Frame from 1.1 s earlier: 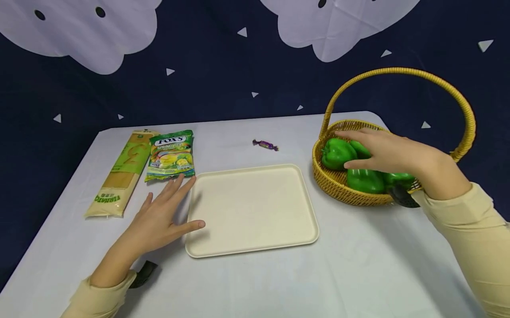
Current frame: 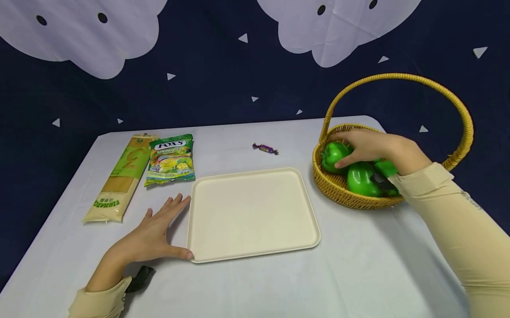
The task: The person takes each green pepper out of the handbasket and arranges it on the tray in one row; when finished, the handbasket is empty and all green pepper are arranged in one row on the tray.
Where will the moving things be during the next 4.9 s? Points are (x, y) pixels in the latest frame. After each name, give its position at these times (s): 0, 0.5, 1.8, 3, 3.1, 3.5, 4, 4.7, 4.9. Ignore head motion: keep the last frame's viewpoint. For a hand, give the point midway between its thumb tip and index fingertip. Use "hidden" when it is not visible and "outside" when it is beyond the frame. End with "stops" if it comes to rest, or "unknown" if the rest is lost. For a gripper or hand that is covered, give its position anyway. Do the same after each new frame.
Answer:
green bell pepper: (337, 158) (336, 158) (337, 149) (311, 144) (307, 145) (285, 150) (256, 161) (219, 186) (213, 191)
right hand: (333, 153) (331, 155) (336, 145) (316, 140) (312, 141) (292, 148) (263, 160) (226, 186) (220, 190)

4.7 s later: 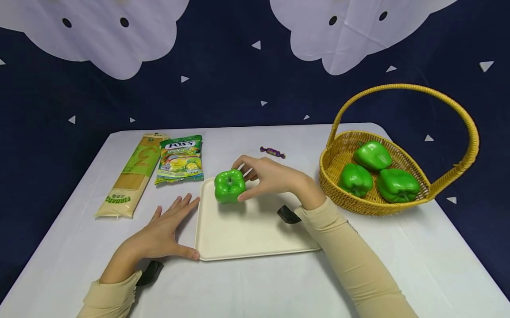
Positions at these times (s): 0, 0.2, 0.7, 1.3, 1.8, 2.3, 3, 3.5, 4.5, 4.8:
green bell pepper: (229, 186) (223, 191) (215, 193) (212, 194) stops
right hand: (236, 186) (230, 190) (221, 191) (217, 194) (217, 194) (224, 189) (272, 176) (314, 166) (347, 174) (350, 177)

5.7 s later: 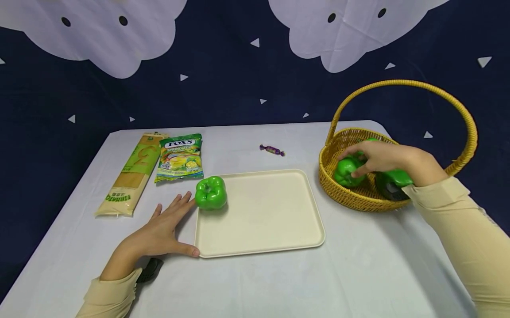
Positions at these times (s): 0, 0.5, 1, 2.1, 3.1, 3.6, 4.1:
green bell pepper: (350, 172) (348, 172) (348, 173) (346, 169) (332, 154) (311, 152) (281, 153)
right hand: (346, 169) (350, 164) (352, 169) (348, 170) (334, 156) (314, 154) (285, 156)

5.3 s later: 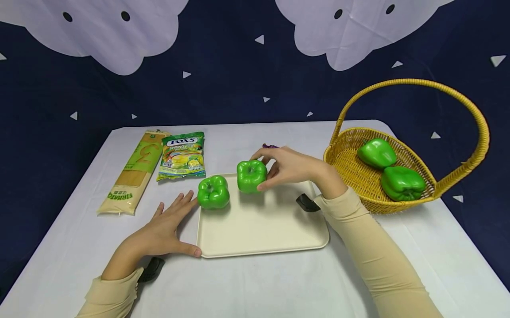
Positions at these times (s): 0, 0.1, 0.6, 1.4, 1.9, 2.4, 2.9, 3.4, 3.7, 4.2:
green bell pepper: (252, 176) (250, 178) (247, 185) stops
right hand: (255, 177) (254, 180) (251, 185) (248, 185) (248, 187) (249, 187) (256, 181) (298, 157) (330, 145) (352, 135)

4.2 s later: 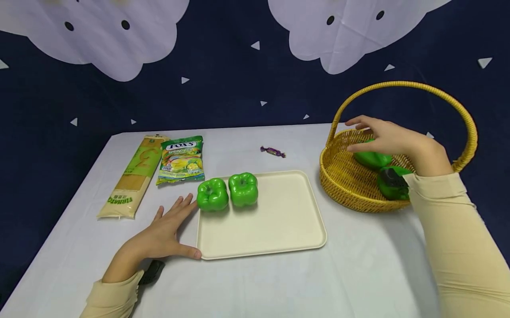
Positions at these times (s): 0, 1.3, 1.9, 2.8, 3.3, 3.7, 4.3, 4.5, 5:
green bell pepper: (372, 155) (373, 154) (369, 156) (362, 156) (358, 156) (358, 156) (356, 156) (353, 155) (346, 154)
right hand: (347, 137) (364, 142) (361, 151) (355, 150) (353, 149) (351, 150) (349, 151) (347, 152) (341, 152)

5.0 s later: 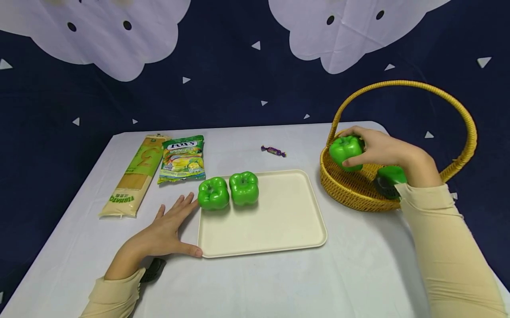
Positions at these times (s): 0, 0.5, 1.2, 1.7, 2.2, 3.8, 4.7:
green bell pepper: (347, 153) (339, 153) (329, 152) (316, 155) (305, 161) (277, 184) (274, 186)
right hand: (342, 152) (334, 151) (325, 151) (312, 155) (301, 161) (274, 185) (270, 187)

